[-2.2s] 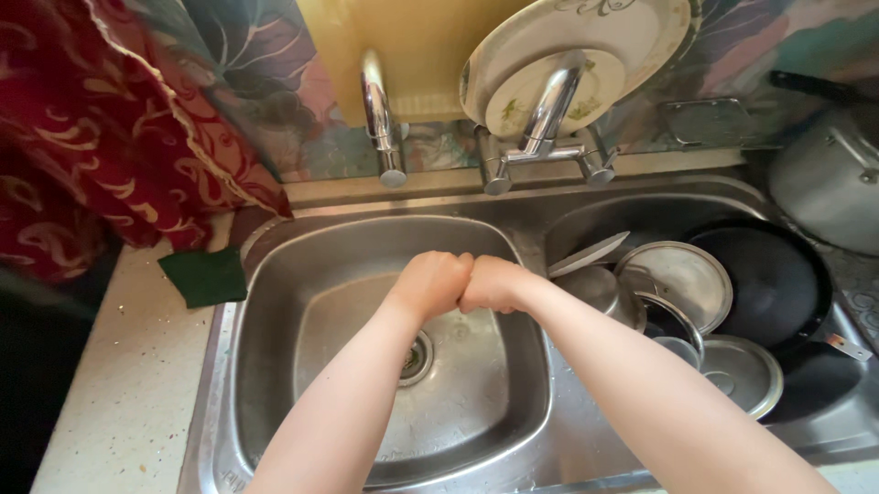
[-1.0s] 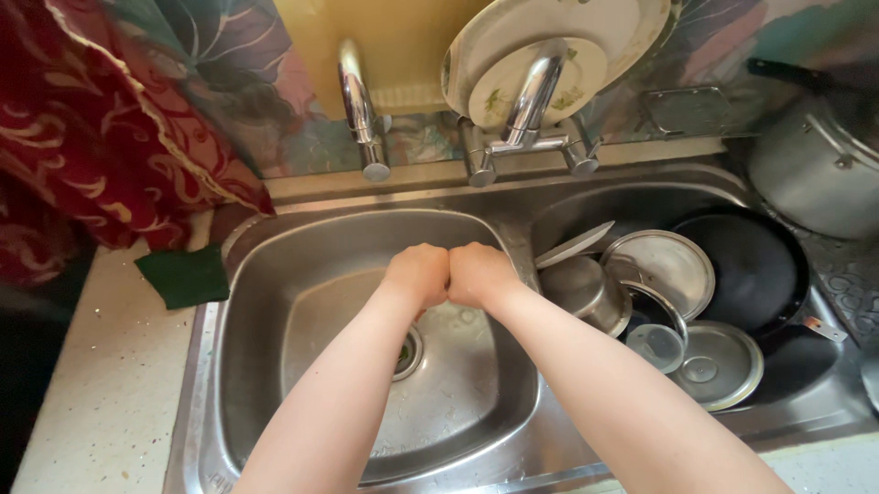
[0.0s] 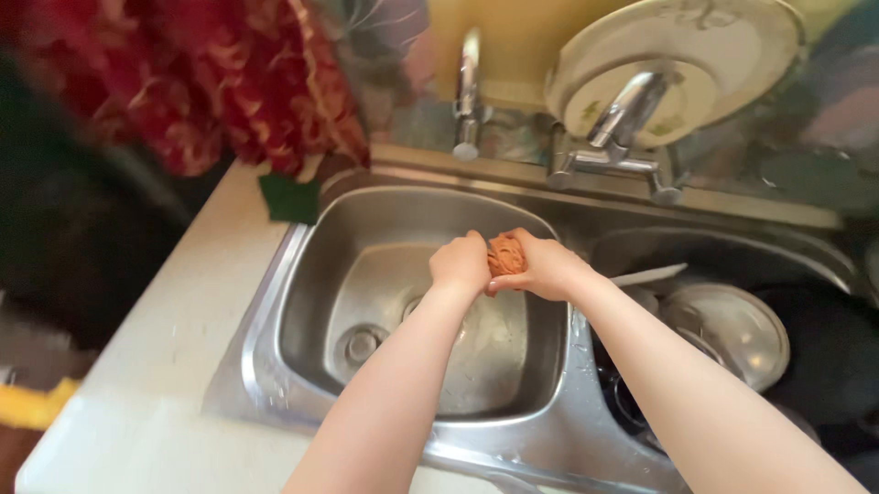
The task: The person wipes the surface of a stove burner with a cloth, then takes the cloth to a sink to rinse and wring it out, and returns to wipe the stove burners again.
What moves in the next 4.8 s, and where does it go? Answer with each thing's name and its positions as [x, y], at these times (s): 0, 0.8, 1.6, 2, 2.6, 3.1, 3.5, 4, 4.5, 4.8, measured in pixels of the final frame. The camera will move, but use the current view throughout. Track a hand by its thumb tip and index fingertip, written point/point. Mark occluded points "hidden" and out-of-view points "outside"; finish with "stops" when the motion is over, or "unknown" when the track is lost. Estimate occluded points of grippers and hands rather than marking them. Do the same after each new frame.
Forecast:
orange cloth: [504, 255] [741, 353] hidden hidden hidden hidden hidden hidden hidden hidden
left hand: [485, 283]/[474, 253] [722, 346]/[716, 329] unknown
right hand: [480, 288]/[504, 238] [708, 366]/[733, 324] unknown

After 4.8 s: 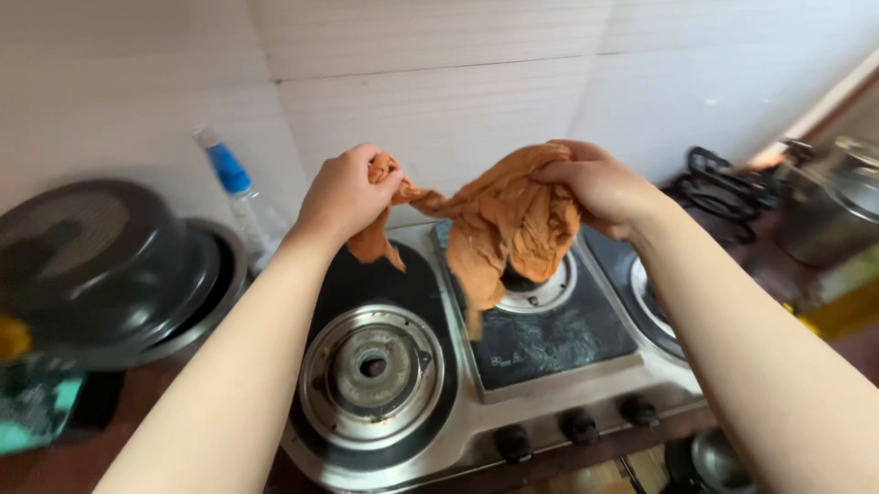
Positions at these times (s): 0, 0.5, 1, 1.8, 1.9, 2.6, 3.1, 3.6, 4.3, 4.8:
orange cloth: [494, 220] [601, 196] [798, 159] outside outside outside outside outside outside outside
clear spray bottle with blue nozzle: [250, 213] [250, 213] [250, 213] [250, 213] [250, 213] outside outside outside outside outside
left hand: [402, 175]/[388, 173] [608, 129]/[595, 129] [817, 112]/[812, 113] outside outside outside outside outside outside outside
right hand: [527, 169]/[515, 163] [619, 199]/[612, 204] [740, 162]/[719, 150] outside outside outside outside outside outside outside

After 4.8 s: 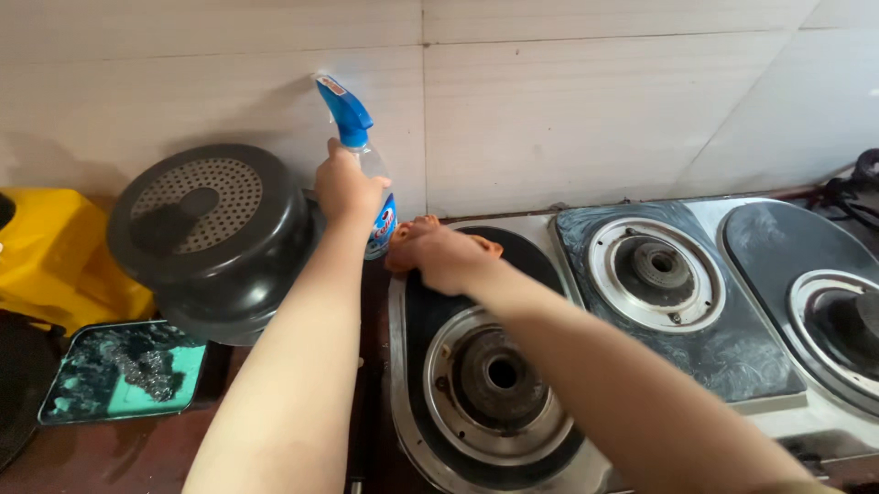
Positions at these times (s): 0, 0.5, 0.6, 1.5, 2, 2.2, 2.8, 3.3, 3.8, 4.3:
orange cloth: [415, 236] [411, 373] [404, 382] [403, 354] [400, 254] [483, 209] [543, 225] [572, 265] [595, 346] [451, 259]
right hand: [411, 269]/[395, 265] [424, 394]/[420, 402] [380, 415]/[384, 411] [421, 391]/[415, 413] [408, 277]/[398, 282] [487, 225]/[476, 231] [550, 253]/[547, 245] [572, 306]/[572, 294] [587, 349]/[582, 336] [461, 290]/[426, 284]

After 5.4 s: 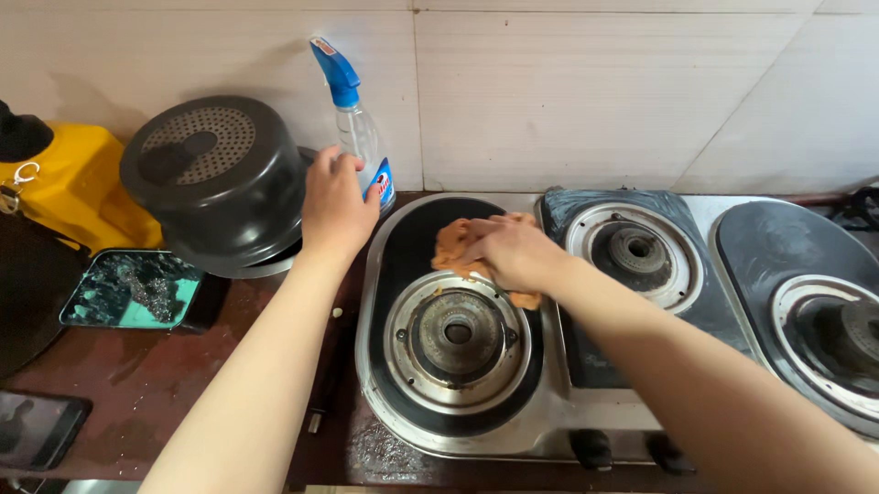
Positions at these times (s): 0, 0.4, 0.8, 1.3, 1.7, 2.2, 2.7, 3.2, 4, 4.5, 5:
orange cloth: [467, 247] [538, 288] [531, 231] [444, 251] [455, 244] [437, 253] [333, 345] [390, 308] [485, 420] [408, 332] [437, 294]
left hand: [373, 191]/[358, 171] [375, 190]/[361, 175] [369, 191]/[355, 175] [374, 182]/[360, 168] [373, 174]/[361, 166] [366, 188]/[354, 181] [358, 194]/[353, 191] [349, 212]/[341, 204] [369, 230]/[360, 223] [335, 227]/[323, 222] [295, 220]/[285, 211]
right hand: [478, 262]/[462, 270] [554, 302]/[534, 315] [469, 225]/[477, 209] [402, 273]/[388, 255] [426, 251]/[431, 218] [396, 301]/[380, 285] [386, 353]/[336, 355] [371, 356]/[361, 350] [481, 493]/[473, 493] [395, 302]/[364, 270] [377, 294]/[376, 282]

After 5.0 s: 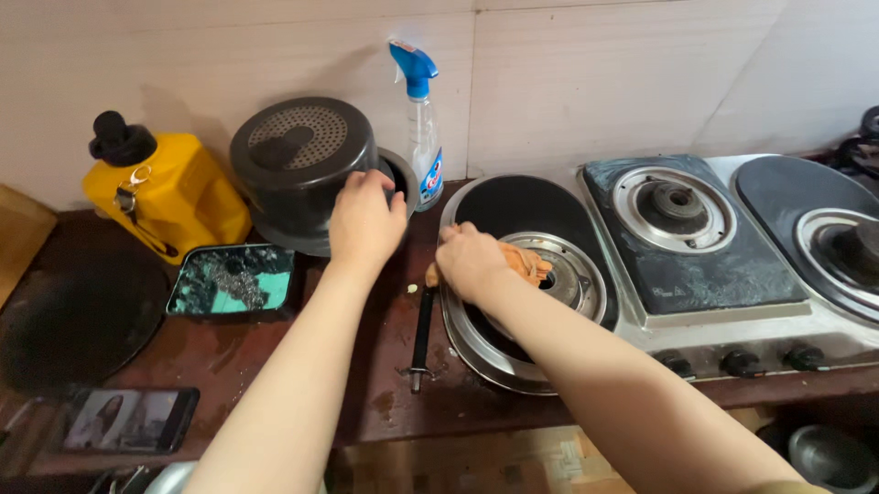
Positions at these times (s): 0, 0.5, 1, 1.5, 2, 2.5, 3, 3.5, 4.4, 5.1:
orange cloth: [511, 262] [523, 320] [536, 375] [462, 279] [526, 339] [498, 248] [492, 302] [601, 346] [525, 200] [610, 270]
left hand: [399, 198]/[388, 191] [420, 207]/[411, 200] [408, 213]/[399, 205] [433, 209]/[423, 204] [466, 202]/[457, 198] [439, 199]/[431, 195] [429, 200]/[421, 196] [470, 209]/[462, 204] [476, 187]/[465, 184] [501, 179]/[490, 176]
right hand: [457, 268]/[452, 259] [474, 343]/[471, 340] [516, 339]/[510, 342] [475, 281]/[476, 268] [539, 380]/[525, 371] [441, 269]/[441, 245] [465, 353]/[465, 348] [589, 405]/[588, 403] [538, 211]/[514, 201] [610, 286]/[614, 282]

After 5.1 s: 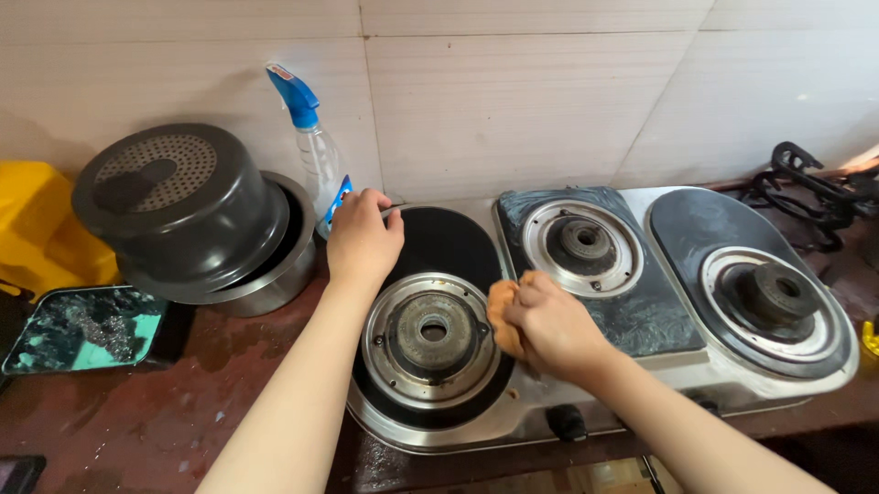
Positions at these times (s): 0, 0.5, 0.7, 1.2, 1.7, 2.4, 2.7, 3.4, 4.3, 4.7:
orange cloth: [505, 313] [481, 396] [457, 411] [524, 377] [495, 274] outside [557, 379] [479, 201] [504, 220] [520, 282]
left hand: [395, 214]/[385, 210] [407, 223]/[400, 218] [411, 226]/[403, 220] [361, 254]/[351, 249] [342, 269]/[332, 267] [369, 260]/[363, 253] [364, 253]/[357, 247] [379, 220]/[368, 210] [393, 211]/[380, 202] [410, 213]/[400, 204]
right hand: [505, 330]/[509, 325] [472, 434]/[468, 422] [400, 456]/[404, 439] [528, 387]/[534, 386] [504, 268]/[500, 263] outside/[554, 473] [589, 386]/[561, 350] [478, 190]/[483, 183] [509, 265]/[504, 256] [523, 324]/[521, 321]

